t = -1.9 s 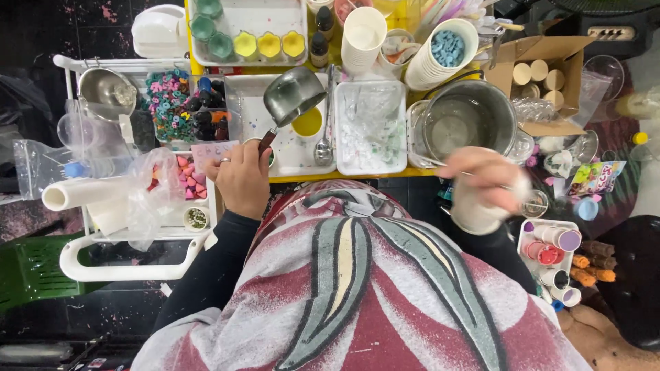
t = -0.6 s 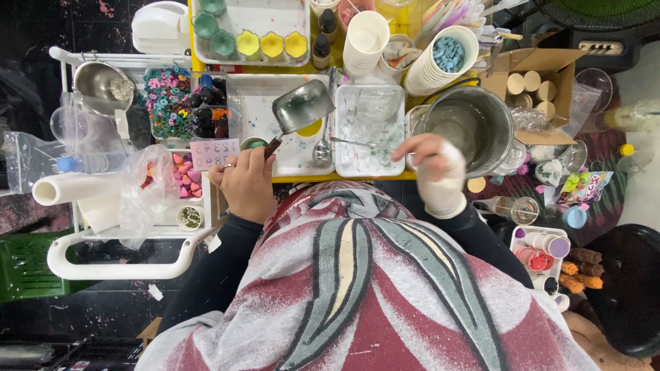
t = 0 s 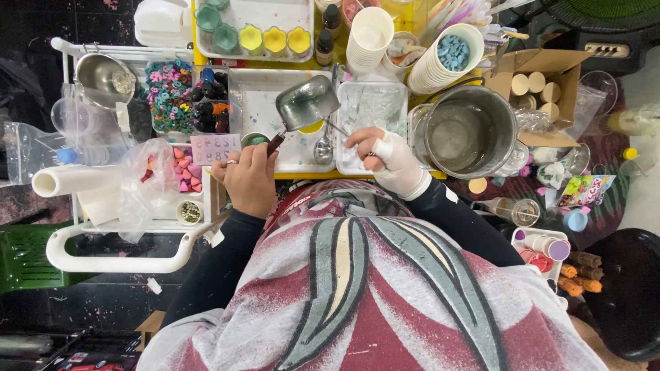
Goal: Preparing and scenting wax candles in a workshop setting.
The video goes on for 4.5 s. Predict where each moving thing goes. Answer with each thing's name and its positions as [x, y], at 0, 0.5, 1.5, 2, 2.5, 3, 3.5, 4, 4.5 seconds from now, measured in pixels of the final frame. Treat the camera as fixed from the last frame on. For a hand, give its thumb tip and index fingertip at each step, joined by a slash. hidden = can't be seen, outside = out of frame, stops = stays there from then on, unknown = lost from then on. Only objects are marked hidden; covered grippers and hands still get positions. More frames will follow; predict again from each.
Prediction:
small steel saucepan with wooden handle: [307, 104] [307, 103] [308, 104] [307, 104] [305, 104] [302, 102] [305, 104] [301, 105] [282, 96]
long thin metal stirring spoon: [343, 132] [347, 132] [342, 139] [339, 141] [340, 130] [339, 138] [329, 137] [329, 131] [332, 144]
left hand: [276, 153]/[266, 148] [276, 153]/[265, 147] [276, 154]/[266, 148] [275, 155]/[264, 147] [275, 155]/[264, 149] [273, 153]/[262, 149] [276, 155]/[265, 149] [272, 157]/[260, 151] [253, 147]/[247, 150]
right hand: [363, 168]/[362, 157] [359, 164]/[362, 154] [365, 167]/[365, 160] [348, 159]/[355, 152] [350, 165]/[356, 154] [353, 170]/[355, 159] [346, 164]/[346, 157] [343, 151]/[346, 149] [363, 162]/[360, 162]

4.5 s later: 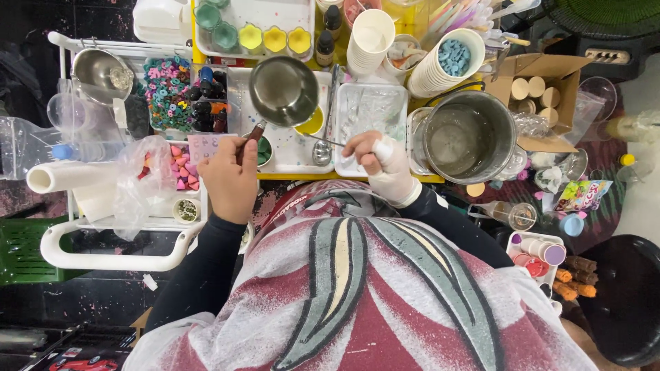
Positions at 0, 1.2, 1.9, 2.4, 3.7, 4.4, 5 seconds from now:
small steel saucepan with wooden handle: [283, 93] [493, 129] [455, 132] [464, 119] stops
long thin metal stirring spoon: [332, 142] [650, 148] [584, 140] [570, 128] [534, 130] [533, 138] [533, 138]
paper cup of yellow wax: [310, 122] [310, 122] [310, 122] [319, 108] [306, 80] outside outside
left hand: [253, 144]/[247, 146] [459, 120]/[441, 124] [442, 106]/[424, 110] [352, 92]/[343, 88] [307, 101]/[309, 56] [305, 1]/outside [316, 7]/outside
right hand: [362, 161]/[360, 160] outside outside/[643, 148] outside/[637, 132] [650, 160]/[600, 145] [637, 172]/[589, 156] [626, 172]/[582, 155]

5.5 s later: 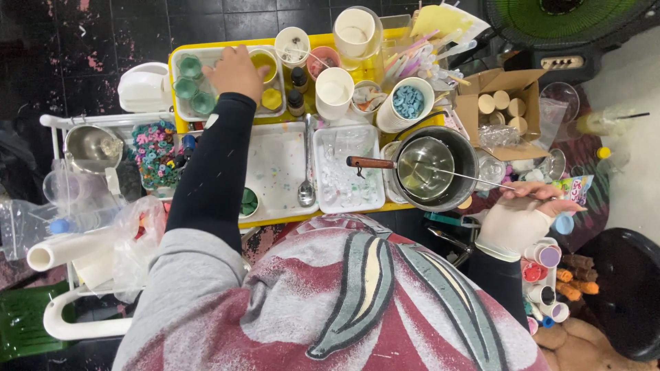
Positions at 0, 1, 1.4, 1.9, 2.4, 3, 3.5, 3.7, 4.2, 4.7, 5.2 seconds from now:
long thin metal stirring spoon: [483, 181] [487, 183] [487, 181] [484, 179] [483, 179] [486, 181] [488, 181] [487, 180] [486, 179] [492, 180] [501, 203]
green flower-shaped candle glass: [203, 103] [209, 102] [210, 96] [208, 95] [204, 95] [196, 89] [290, 165] [299, 172] [298, 168] [288, 173] [359, 217]
green flower-shaped candle glass: [190, 67] [189, 68] [193, 66] [189, 68] [187, 70] [173, 63] [278, 140] [287, 150] [288, 148] [299, 172] [299, 172]
left hand: [265, 70]/[241, 51] [205, 129]/[210, 75] [209, 117]/[211, 88] [213, 112]/[206, 83] [207, 115]/[202, 83] [202, 107]/[188, 75] [291, 181]/[289, 153] [299, 190]/[297, 163] [297, 184]/[296, 159] [307, 182]/[290, 160] [379, 226]/[371, 201]
right hand: [581, 211]/[537, 199] [579, 215]/[533, 203] [554, 221]/[518, 210] [558, 220]/[523, 210] [559, 219]/[526, 209] [580, 208]/[539, 198] [579, 201]/[542, 193] [578, 198]/[540, 192] [578, 195]/[540, 190] [591, 198]/[549, 189] [632, 218]/[569, 220]

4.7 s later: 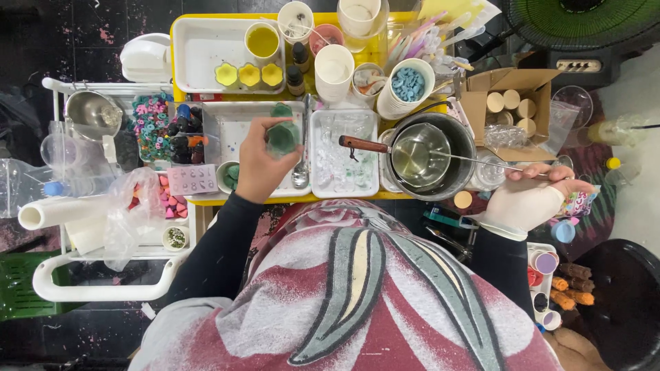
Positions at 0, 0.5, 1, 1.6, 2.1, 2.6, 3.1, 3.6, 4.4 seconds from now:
long thin metal stirring spoon: [493, 165] [499, 183] [450, 214] [454, 199] [441, 203] [425, 211] [436, 183] [480, 152] [463, 145]
green flower-shaped candle glass: [282, 137] [350, 184] [363, 190] [361, 190] [364, 193] [365, 194] [376, 191] [408, 166] [404, 172]
left hand: [301, 150]/[285, 124] [370, 197]/[364, 170] [371, 196]/[374, 175] [384, 202]/[376, 175] [381, 203]/[379, 181] [376, 198]/[379, 180] [384, 194]/[391, 178] [408, 178]/[422, 155] [411, 183]/[420, 164]
right hand: [594, 189]/[551, 177] [635, 204]/[568, 203] [582, 265]/[510, 238] [594, 222]/[506, 219] [561, 219]/[491, 222] [552, 242]/[479, 233] [550, 167]/[485, 194] [605, 129]/[527, 159] [571, 104]/[514, 142]

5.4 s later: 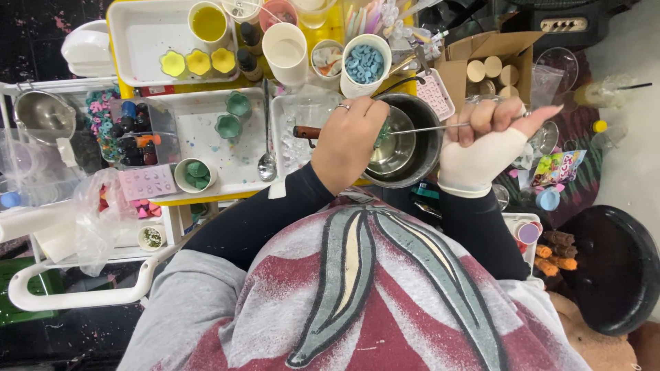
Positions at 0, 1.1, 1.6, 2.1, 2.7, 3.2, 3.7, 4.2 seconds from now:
long thin metal stirring spoon: [449, 127] [449, 140] [459, 145] [450, 141] [459, 155] [471, 152] [453, 141] [479, 133]
green flower-shaped candle glass: [382, 134] [323, 132] stops
left hand: [367, 133]/[384, 113] [327, 135]/[324, 115] [326, 130]/[325, 114] [330, 130]/[328, 114] [335, 127]/[326, 109] stops
right hand: [557, 111]/[497, 133] [494, 134]/[481, 132] [487, 144]/[475, 144] [485, 129]/[484, 121] [486, 152]/[493, 154] [509, 145]/[510, 143] [491, 125]/[487, 123] [537, 127]/[519, 126]

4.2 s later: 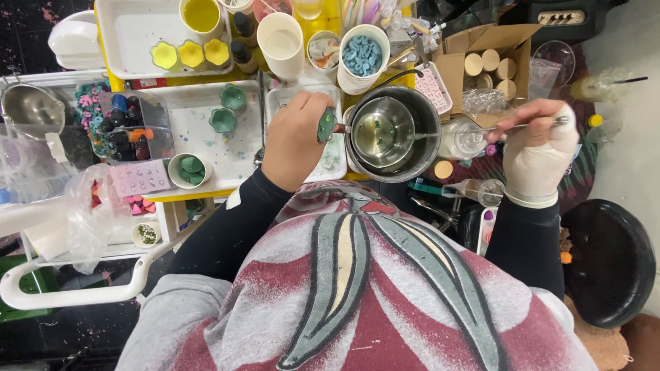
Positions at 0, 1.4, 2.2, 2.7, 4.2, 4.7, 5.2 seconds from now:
long thin metal stirring spoon: [483, 129] [401, 196] [422, 154] [430, 132] [435, 125] [423, 145] [443, 131]
green flower-shaped candle glass: [327, 124] [349, 162] [358, 177] [359, 170] [373, 135] [380, 128] hidden
left hand: [339, 125]/[330, 107] [364, 171]/[358, 145] [368, 184]/[368, 163] [373, 178]/[371, 155] [367, 143]/[375, 118] [364, 126]/[375, 112] [373, 110]/[377, 104]
right hand: [542, 123]/[524, 122] [482, 267]/[457, 238] [518, 121]/[463, 173] [532, 79]/[478, 137] [540, 111]/[479, 147] [514, 169]/[453, 174] [545, 147]/[479, 162]

